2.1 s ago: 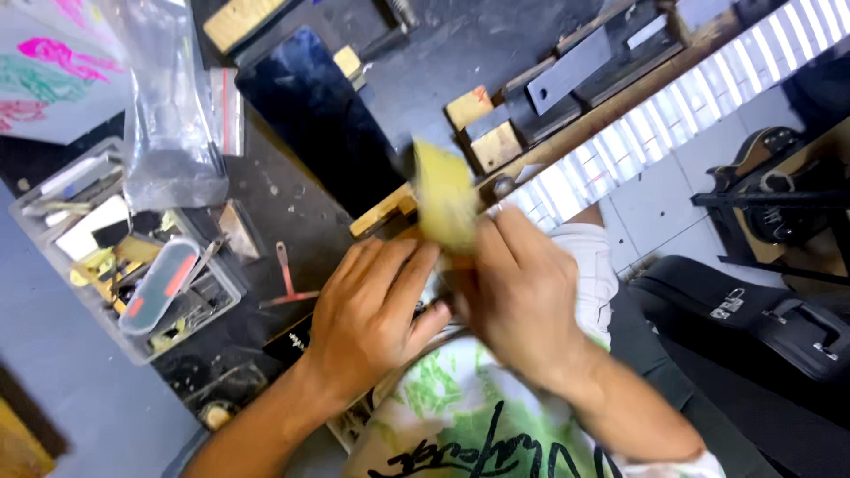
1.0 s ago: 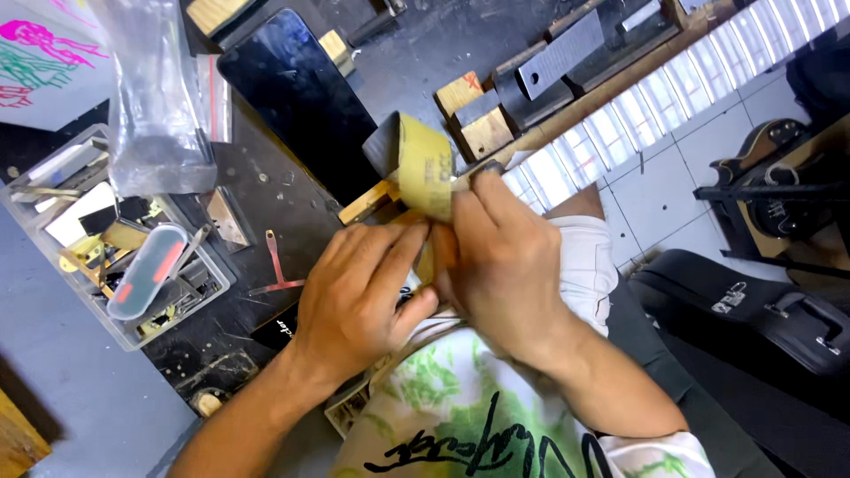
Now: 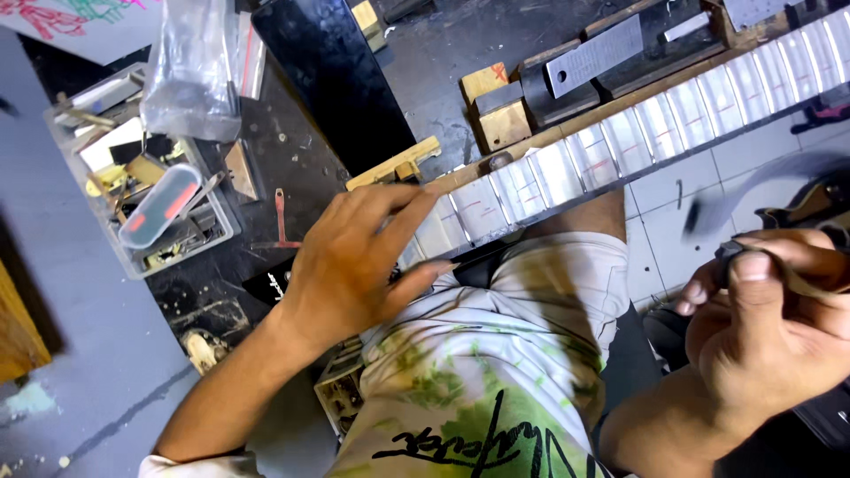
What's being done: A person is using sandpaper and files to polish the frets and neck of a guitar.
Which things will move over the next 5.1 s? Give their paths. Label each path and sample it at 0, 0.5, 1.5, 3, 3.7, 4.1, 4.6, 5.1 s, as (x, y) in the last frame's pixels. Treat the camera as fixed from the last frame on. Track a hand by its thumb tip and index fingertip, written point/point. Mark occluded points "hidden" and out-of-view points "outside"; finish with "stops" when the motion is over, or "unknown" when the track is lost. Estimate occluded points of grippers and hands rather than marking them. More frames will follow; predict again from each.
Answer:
yellow-backed grey sandpaper strip: (797, 219) (756, 216) (389, 336) (520, 68) (510, 49) (510, 49) (463, 50) (721, 230)
left hand: (451, 263)/(435, 192) (491, 375)/(476, 341) (443, 366)/(449, 349) (516, 107)/(519, 61) (524, 256)/(507, 161) (539, 305)/(522, 216) (504, 361)/(488, 339) (544, 361)/(495, 276)
right hand: (750, 254)/(754, 257) (670, 282)/(677, 280) (547, 336)/(537, 314) (634, 53)/(630, 34) (654, 254)/(649, 246) (607, 269)/(597, 268) (508, 62)/(512, 41) (618, 304)/(599, 294)

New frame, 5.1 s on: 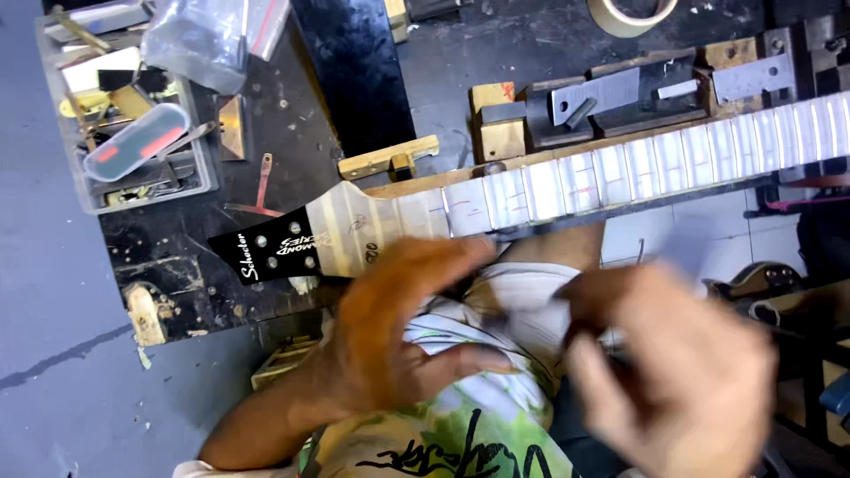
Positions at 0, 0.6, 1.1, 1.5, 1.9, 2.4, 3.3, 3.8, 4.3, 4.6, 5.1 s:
yellow-backed grey sandpaper strip: (680, 252) (514, 285) (534, 276) (526, 279) (536, 285) (549, 246) (521, 207) (520, 210) (516, 189) (516, 182) (524, 209)
left hand: (500, 355)/(469, 263) (471, 302)/(475, 286) (499, 290)/(501, 275) (491, 284)/(494, 271) (491, 308)/(494, 306) (459, 298)/(457, 292) (375, 209)/(382, 191) (378, 207)/(375, 173) stops
right hand: (579, 309)/(562, 299) (516, 283)/(520, 284) (521, 268)/(526, 261) (536, 286)/(526, 273) (519, 293)/(527, 292) (527, 243)/(524, 236) (506, 223)/(507, 208) (517, 209)/(513, 210) (525, 195)/(520, 199) (518, 183)/(516, 196) (537, 201)/(521, 212)

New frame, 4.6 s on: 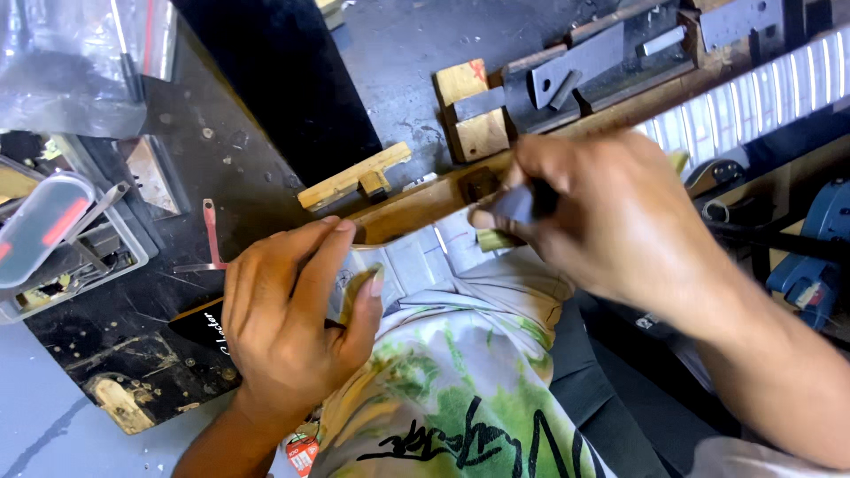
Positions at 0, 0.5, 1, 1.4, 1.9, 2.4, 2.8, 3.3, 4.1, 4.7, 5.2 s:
yellow-backed grey sandpaper strip: (513, 210) (527, 241) (525, 227) (520, 235) (521, 223) (520, 229) (579, 226) (551, 233) (520, 241) (516, 219) (519, 213)
right hand: (513, 208)/(514, 224) (537, 225)/(524, 245) (519, 232)/(514, 238) (486, 244)/(524, 248) (495, 247)/(516, 246) (491, 251)/(522, 247) (544, 268)/(572, 252) (547, 262)/(530, 229) (506, 275)/(500, 225) (530, 242)/(506, 223) (538, 230)/(512, 244)

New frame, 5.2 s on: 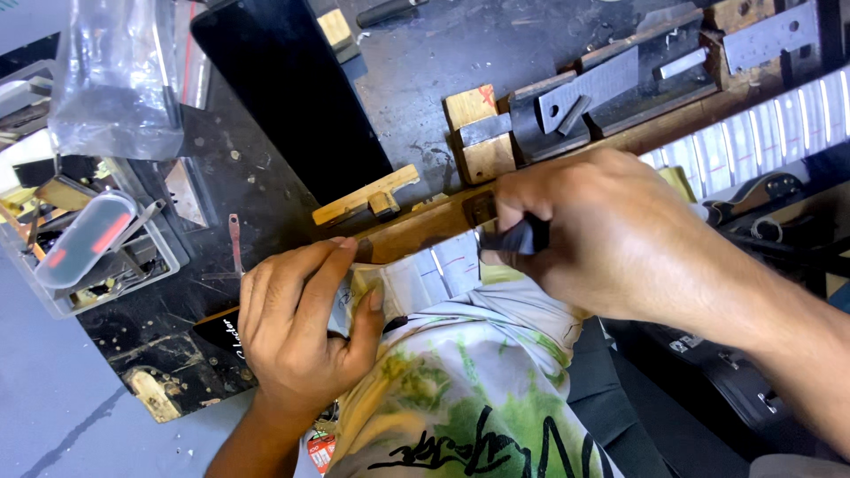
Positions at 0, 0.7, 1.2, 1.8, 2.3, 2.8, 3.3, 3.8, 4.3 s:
yellow-backed grey sandpaper strip: (515, 240) (507, 263) (574, 334) (528, 386) (552, 382) (558, 383) (540, 388) (536, 420) (509, 378)
left hand: (368, 286)/(354, 247) (368, 287)/(353, 249) (416, 348)/(389, 310) (485, 416)/(491, 387) (499, 410)/(514, 376) (512, 382)/(530, 376) (482, 384)/(502, 379) (492, 401)/(489, 396) (466, 445)/(423, 391)
right hand: (533, 258)/(507, 271) (555, 260)/(510, 269) (569, 343)/(557, 324) (548, 427)/(509, 354) (541, 396)/(537, 377) (542, 395)/(557, 382) (548, 380)/(520, 366) (552, 429)/(519, 410) (508, 456)/(501, 433)

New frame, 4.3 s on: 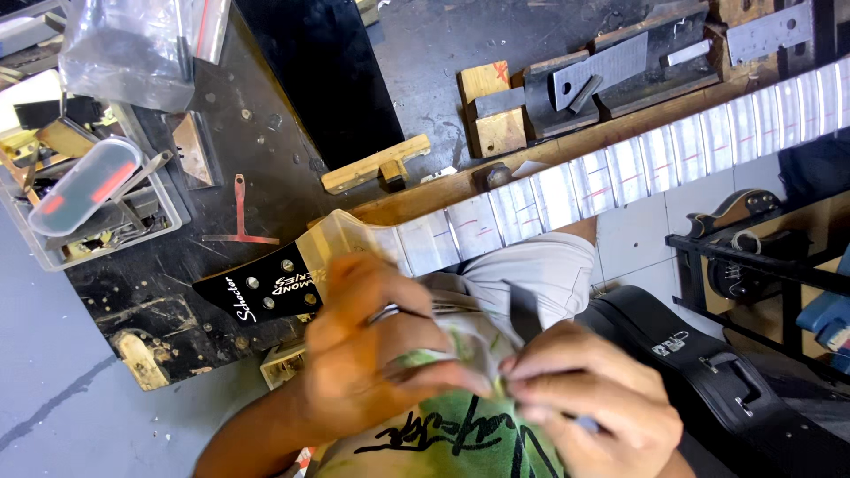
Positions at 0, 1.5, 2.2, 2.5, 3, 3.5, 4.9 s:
yellow-backed grey sandpaper strip: (522, 332) (613, 233) (622, 251) (642, 248) (657, 246) (656, 249) (637, 320)
left hand: (479, 394)/(437, 341) (344, 236)/(330, 220) (404, 303)/(358, 220) (414, 322)/(364, 218) (415, 318)/(365, 219) (414, 315)/(365, 218) (533, 308)/(491, 225)
right hand: (520, 406)/(513, 385) (477, 272)/(496, 238) (501, 285)/(499, 246) (488, 266)/(498, 238) (504, 278)/(501, 237) (500, 274)/(500, 237) (638, 317)/(623, 308)

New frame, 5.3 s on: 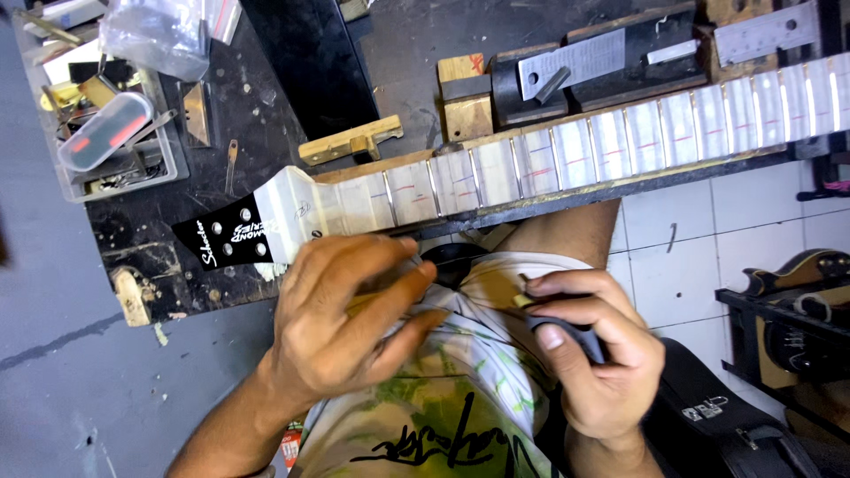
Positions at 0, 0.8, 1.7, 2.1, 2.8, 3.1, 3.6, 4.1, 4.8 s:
yellow-backed grey sandpaper strip: (564, 329) hidden (695, 144) (607, 217) hidden hidden hidden hidden hidden
flat steel fret rocker plate: (572, 64) (572, 64) (492, 226) (523, 202) (507, 195) (505, 195) (505, 199) (504, 201) (506, 213)
left hand: (447, 311)/(426, 272) (390, 335)/(372, 292) (393, 246)/(399, 224) (421, 211)/(434, 199) (431, 204)/(439, 196) (429, 207)/(442, 194) (432, 203)/(438, 195) (433, 204)/(436, 198) (437, 217)/(437, 213)
right hand: (541, 325)/(533, 312) (654, 60)/outside (489, 225)/(490, 219) (551, 195)/(555, 178) (556, 173)/(555, 174) (562, 174)/(557, 174) (566, 173)/(559, 176) (563, 175)/(557, 184) (568, 185)/(562, 198)

